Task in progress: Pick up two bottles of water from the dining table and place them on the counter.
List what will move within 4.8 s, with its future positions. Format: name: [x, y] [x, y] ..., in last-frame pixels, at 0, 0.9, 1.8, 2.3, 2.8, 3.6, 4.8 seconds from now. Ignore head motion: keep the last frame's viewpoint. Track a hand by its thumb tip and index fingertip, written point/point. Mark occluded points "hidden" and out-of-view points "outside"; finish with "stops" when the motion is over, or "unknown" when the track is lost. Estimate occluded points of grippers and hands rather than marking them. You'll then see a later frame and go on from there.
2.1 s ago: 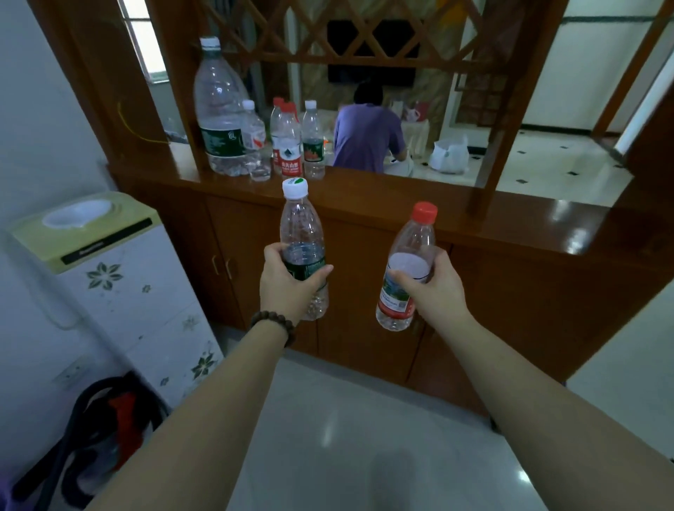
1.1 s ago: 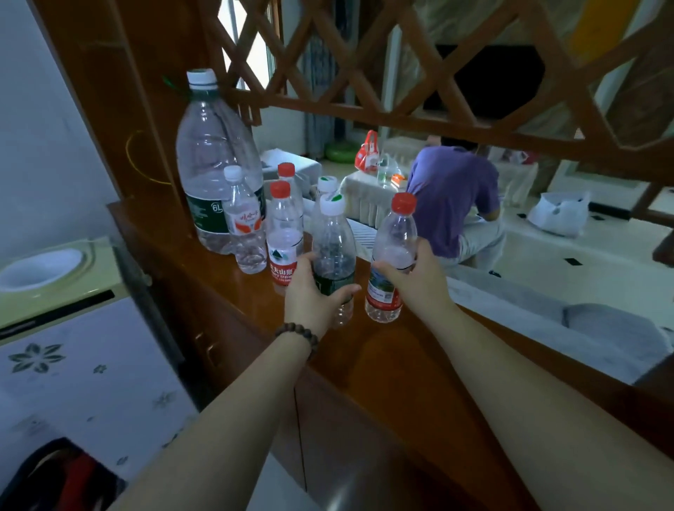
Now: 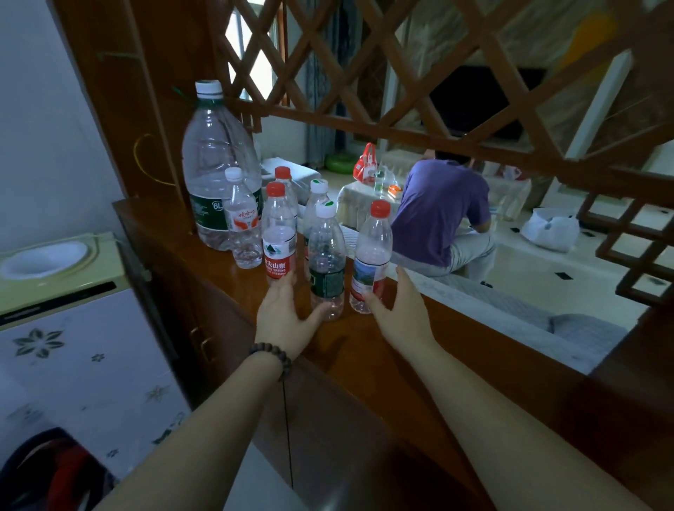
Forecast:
left hand: [331, 300]/[292, 267] outside unknown
right hand: [362, 286]/[396, 263] outside unknown

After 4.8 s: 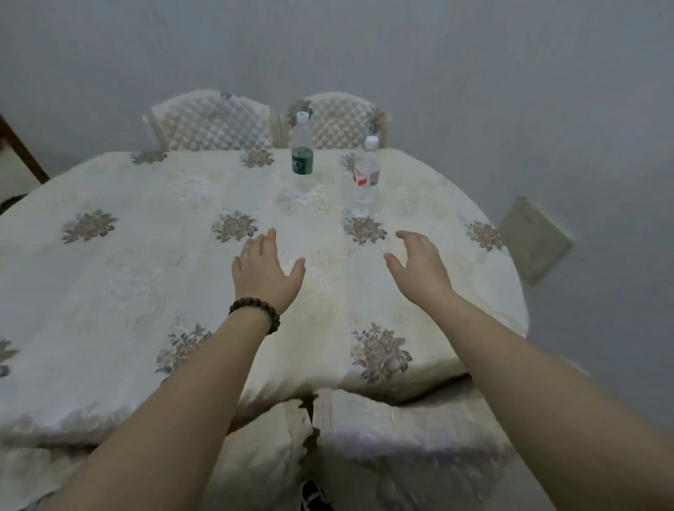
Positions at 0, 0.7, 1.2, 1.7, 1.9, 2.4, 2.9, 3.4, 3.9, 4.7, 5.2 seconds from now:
green-label water bottle with white-green cap: [302, 153] [302, 153] [303, 151] [306, 145] [303, 155] [230, 167] outside hidden hidden hidden hidden
white-cap water bottle with red-white label: [365, 176] [365, 176] [367, 172] [367, 170] [365, 156] [317, 154] [149, 228] outside hidden hidden hidden
left hand: [298, 256]/[268, 228] [317, 191]/[289, 176] [319, 161]/[284, 148] [323, 148]/[299, 141] [321, 155]/[296, 148] [258, 166]/[217, 157] [59, 287]/outside unknown
right hand: [389, 249]/[399, 230] [355, 172]/[388, 158] [357, 180]/[371, 173] [356, 175]/[368, 168] [356, 160]/[368, 152] [305, 161]/[317, 144] [132, 248]/[142, 205] outside unknown

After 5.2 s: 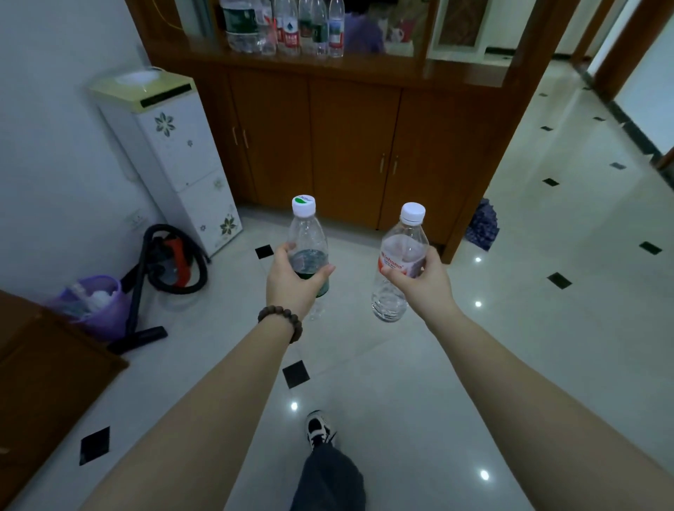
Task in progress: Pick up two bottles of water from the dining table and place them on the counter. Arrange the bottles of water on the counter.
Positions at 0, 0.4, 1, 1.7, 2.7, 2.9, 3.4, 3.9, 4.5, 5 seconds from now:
green-label water bottle with white-green cap: [307, 256] [309, 161] [333, 97] [342, 22] [355, 28] stops
white-cap water bottle with red-white label: [400, 262] [368, 160] [378, 94] [377, 14] [374, 22] [371, 30] stops
left hand: [332, 262]/[297, 246] [328, 160]/[303, 149] [346, 95]/[328, 87] [354, 22]/[338, 16] [366, 27]/[350, 18] [364, 24]/[347, 14] [339, 4]/outside outside [270, 0]/outside [268, 7]/outside
right hand: [382, 266]/[406, 245] [354, 162]/[373, 148] [368, 94]/[382, 87] [369, 16]/[381, 8] [367, 24]/[379, 18] [371, 19]/[386, 10] outside outside outside outside

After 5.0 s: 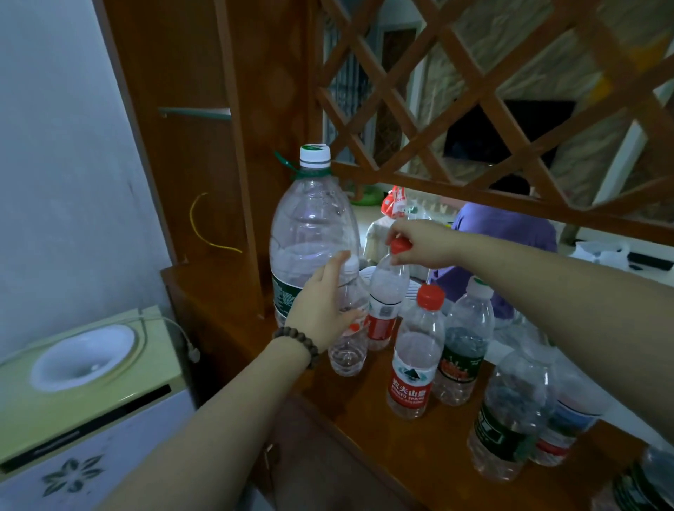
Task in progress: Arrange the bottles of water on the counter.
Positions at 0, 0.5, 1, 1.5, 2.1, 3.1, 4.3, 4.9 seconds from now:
green-label water bottle with white-green cap: [512, 411] [512, 411] [512, 411] [512, 411] [512, 411] [512, 411] [422, 378] [410, 349]
red-cap water bottle with landscape label: [569, 411] [569, 411] [569, 411] [569, 411] [569, 411] [569, 411] [483, 346] [443, 336]
red-cap water bottle with red-white label: [386, 295] [372, 296] [389, 280] stops
red-cap water bottle with red-white logo label: [417, 353] [417, 353] [417, 353] [416, 352] [372, 339] [378, 332] stops
white-cap water bottle with green picture label: [463, 343] [463, 343] [463, 343] [465, 344] [409, 320] [413, 290] stops
left hand: [364, 307]/[347, 247] [359, 308]/[341, 247] [404, 283]/[384, 249] [441, 360]/[405, 300] [393, 343]/[354, 293] [521, 371]/[470, 302] [443, 399]/[396, 349] [429, 371]/[383, 330]
right hand: [388, 261]/[387, 243] [365, 262]/[367, 242] [406, 259]/[404, 229] [470, 300]/[467, 278] [402, 279]/[403, 256] [535, 277]/[529, 262] [493, 294]/[495, 269] [437, 294]/[446, 277]

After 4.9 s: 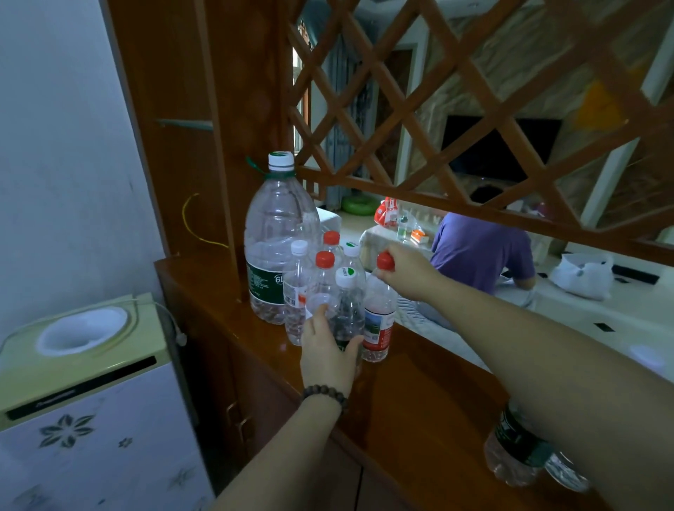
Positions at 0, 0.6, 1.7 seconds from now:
green-label water bottle with white-green cap: [521, 440] [521, 440] [438, 373]
white-cap water bottle with red-white label: [570, 469] [570, 469] [533, 375]
left hand: [360, 333]/[326, 301] [425, 337]/[394, 296] [473, 384]/[427, 331]
right hand: [372, 274]/[382, 261] [442, 286]/[443, 272] [512, 356]/[532, 318]

